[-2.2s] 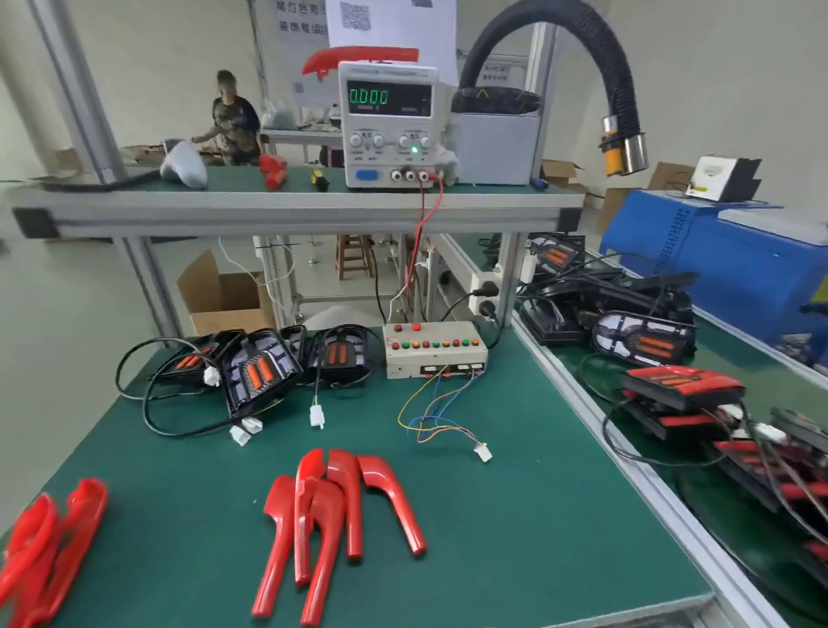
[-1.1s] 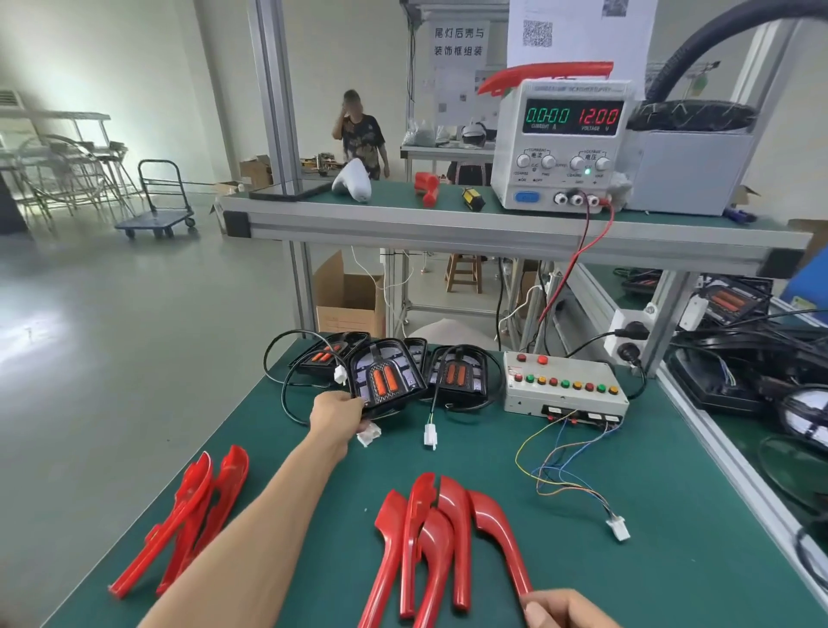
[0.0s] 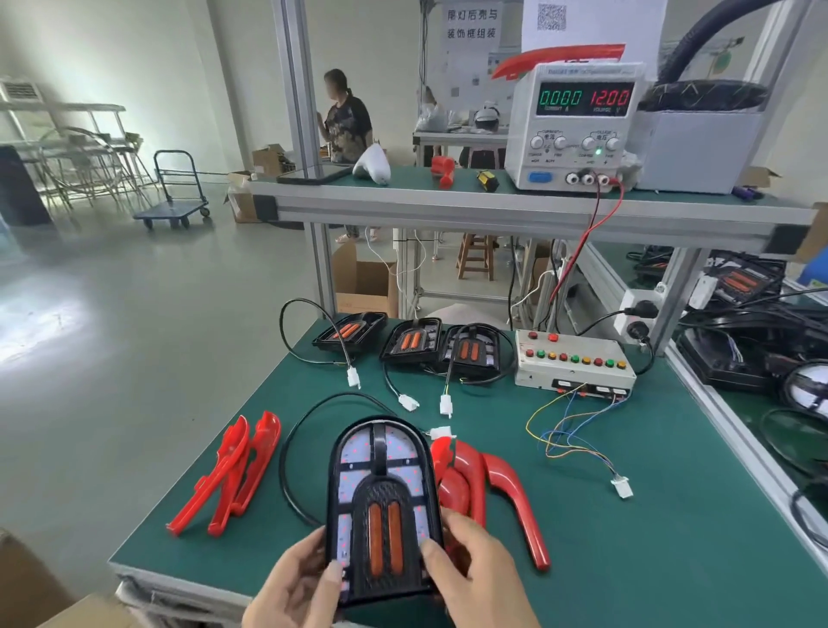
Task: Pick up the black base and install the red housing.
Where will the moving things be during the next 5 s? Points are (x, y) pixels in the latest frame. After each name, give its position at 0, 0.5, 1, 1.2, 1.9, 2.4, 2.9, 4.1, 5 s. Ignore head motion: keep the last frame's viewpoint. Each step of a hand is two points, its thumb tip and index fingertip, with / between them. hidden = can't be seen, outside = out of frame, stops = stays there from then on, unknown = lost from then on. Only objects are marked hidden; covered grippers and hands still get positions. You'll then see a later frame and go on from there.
black tail light base with cable: (383, 511) (353, 521) (352, 463) (354, 461) (356, 479) (357, 481) (356, 483) (347, 480) (354, 490)
curved red housing piece: (519, 500) (519, 500) (517, 485) (534, 473) (396, 463) (390, 447) (386, 440) (386, 443) (389, 447)
left hand: (334, 578)/(341, 543) (319, 532)/(307, 506) (312, 451)/(338, 454) (317, 447)/(345, 450) (314, 465)/(320, 448) (323, 463)/(334, 461) (317, 493)/(321, 465) (313, 469)/(332, 471) (289, 451)/(326, 458)
right hand: (418, 544)/(415, 505) (464, 517)/(453, 511) (518, 503)/(531, 510) (535, 498)/(539, 515) (399, 493)/(405, 489) (395, 477)/(408, 464) (393, 486)/(407, 462) (381, 498)/(402, 454) (392, 487)/(405, 443)

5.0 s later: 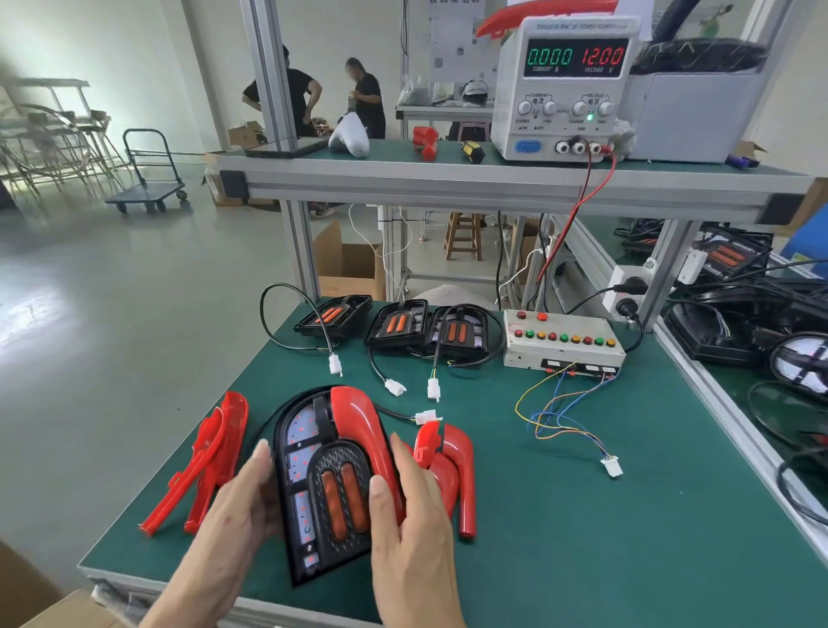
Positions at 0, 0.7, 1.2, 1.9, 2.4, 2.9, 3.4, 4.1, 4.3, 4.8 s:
black tail light base with cable: (336, 483) (406, 500) (411, 503) (417, 503) (417, 501) (417, 498) (420, 493) (425, 488) (426, 488) (420, 482)
curved red housing piece: (369, 440) (424, 443) (424, 443) (427, 445) (427, 444) (429, 444) (432, 441) (433, 435) (435, 436) (427, 432)
left hand: (265, 445)/(307, 450) (409, 401)/(401, 438) (411, 402)/(411, 442) (411, 410)/(417, 448) (409, 405)/(416, 441) (406, 411)/(408, 442) (399, 417)/(396, 440) (405, 432)/(400, 429) (406, 433)/(399, 431) (389, 428)/(393, 427)
right hand: (376, 478)/(390, 432) (445, 473)/(434, 430) (459, 466)/(442, 433) (464, 469)/(446, 438) (465, 462)/(445, 433) (463, 465)/(455, 428) (454, 456)/(450, 434) (457, 448)/(451, 430) (458, 449)/(451, 431) (473, 446)/(457, 427)

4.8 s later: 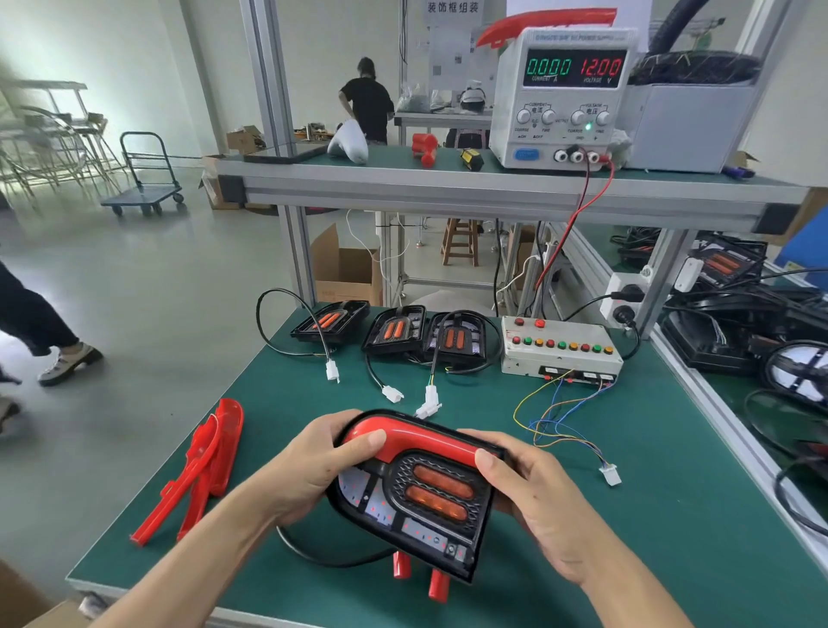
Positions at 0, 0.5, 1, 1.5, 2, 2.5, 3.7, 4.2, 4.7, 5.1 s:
black tail light base with cable: (418, 492) (424, 491) (433, 498) (438, 503) (439, 499) (431, 496) (451, 516) stops
curved red housing piece: (426, 440) (431, 440) (439, 449) (443, 456) (446, 448) (437, 443) (453, 452) (452, 452) (450, 455) (452, 446)
left hand: (387, 437)/(391, 436) (400, 450)/(395, 431) (392, 434)/(416, 437) (407, 458)/(418, 443) (404, 435)/(419, 436) (399, 430)/(418, 437) (427, 433)/(449, 434) (427, 437)/(447, 428) (433, 431)/(456, 429) (429, 452)/(444, 432)
right hand: (472, 455)/(455, 435) (467, 459)/(460, 435) (477, 454)/(470, 445) (465, 457)/(477, 442) (472, 446)/(481, 438) (487, 446)/(470, 439) (424, 426)/(457, 466) (429, 431)/(444, 453) (437, 418)/(460, 459) (428, 446)/(435, 446)

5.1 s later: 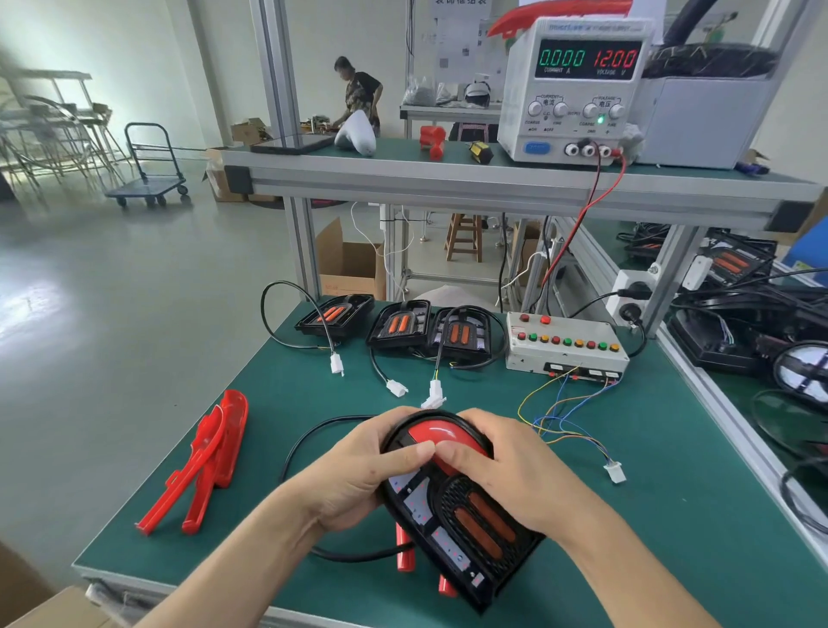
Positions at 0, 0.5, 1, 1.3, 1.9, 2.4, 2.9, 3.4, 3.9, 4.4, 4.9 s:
black tail light base with cable: (458, 508) (453, 506) (451, 509) (492, 504) (500, 512) (501, 518) (485, 517) (473, 518) (468, 525) stops
curved red housing piece: (458, 440) (460, 442) (465, 451) (511, 456) (524, 471) (525, 474) (517, 469) (500, 465) (494, 472) stops
curved red housing piece: (184, 471) (184, 471) (184, 471) (184, 471) (191, 461) (275, 448) (423, 501) (420, 481) (421, 492) (416, 483) (418, 495)
left hand: (435, 446)/(449, 426) (438, 443)/(443, 426) (433, 441)/(440, 432) (340, 416)/(345, 416) (202, 478)/(195, 468) (287, 450)/(292, 451) (414, 502)/(413, 519) (418, 483)/(395, 524) (443, 481)/(421, 432) (433, 473)/(422, 432) (436, 507)/(422, 461)
right hand: (434, 440)/(440, 440) (441, 453)/(448, 455) (446, 454)/(440, 458) (505, 457)/(493, 474) (516, 476)/(510, 499) (513, 476)/(503, 491) (506, 477)/(502, 494) (493, 482)/(495, 489) (480, 489)/(485, 492) (482, 489)/(486, 496) (474, 491)/(481, 498)

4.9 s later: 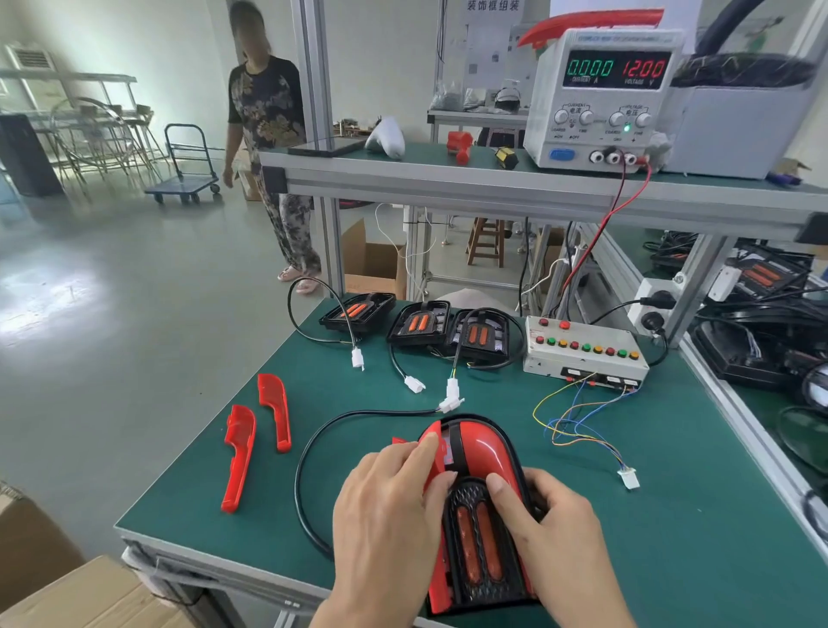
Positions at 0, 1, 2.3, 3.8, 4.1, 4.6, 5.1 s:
black tail light base with cable: (476, 518) (479, 518) (471, 448) (472, 450) (471, 450) (477, 451) (480, 455)
curved red housing piece: (501, 466) (505, 467) (495, 409) (496, 410) (494, 410) (502, 411) (509, 415)
curved red housing piece: (433, 477) (437, 514) (440, 468) (438, 472) (437, 472) (446, 477) (445, 474)
left hand: (449, 495)/(438, 450) (443, 443)/(450, 424) (426, 418)/(439, 419) (399, 418)/(440, 428) (399, 417)/(439, 421) (448, 446)/(448, 431) (491, 497)/(478, 467)
right hand: (486, 483)/(492, 490) (503, 476)/(484, 476) (489, 501)/(478, 517) (488, 535)/(479, 511) (484, 525)/(479, 511) (490, 522)/(484, 516) (487, 530)/(483, 520)

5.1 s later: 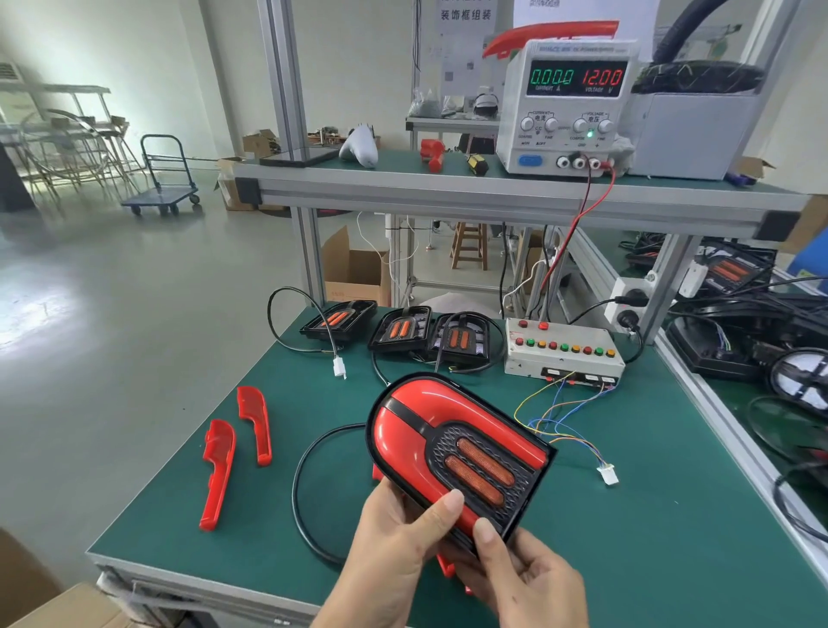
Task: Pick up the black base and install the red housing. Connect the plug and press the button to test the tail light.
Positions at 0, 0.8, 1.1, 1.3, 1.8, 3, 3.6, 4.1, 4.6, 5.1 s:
black tail light base with cable: (458, 460) (528, 545) (636, 577) (621, 570) (620, 570) (646, 569) stops
curved red housing piece: (483, 418) (571, 515) (675, 551) (659, 540) (658, 546) (644, 524) (644, 524) (644, 524) hidden hidden
curved red housing piece: (422, 480) (486, 519) (595, 558) (579, 551) (579, 550) (608, 555) stops
white test plug with colored wires: (608, 474) (608, 474) (608, 474) (608, 474) (608, 474) (611, 472) (591, 413) stops
left hand: (467, 502)/(456, 472) (507, 531)/(514, 499) (451, 443)/(449, 450) (417, 410)/(404, 399) (408, 379)/(404, 381) (605, 462)/(601, 458) (580, 404)/(597, 409) (569, 405)/(589, 409) (573, 403)/(591, 407) (571, 410)/(588, 413)
right hand: (467, 534)/(462, 524) (555, 517)/(560, 497) (654, 568)/(636, 555) (635, 544)/(631, 547) (636, 561)/(647, 526) (655, 489)/(633, 503) (602, 424)/(594, 411) (593, 428)/(584, 410) (599, 431)/(590, 411) (592, 430)/(584, 411)

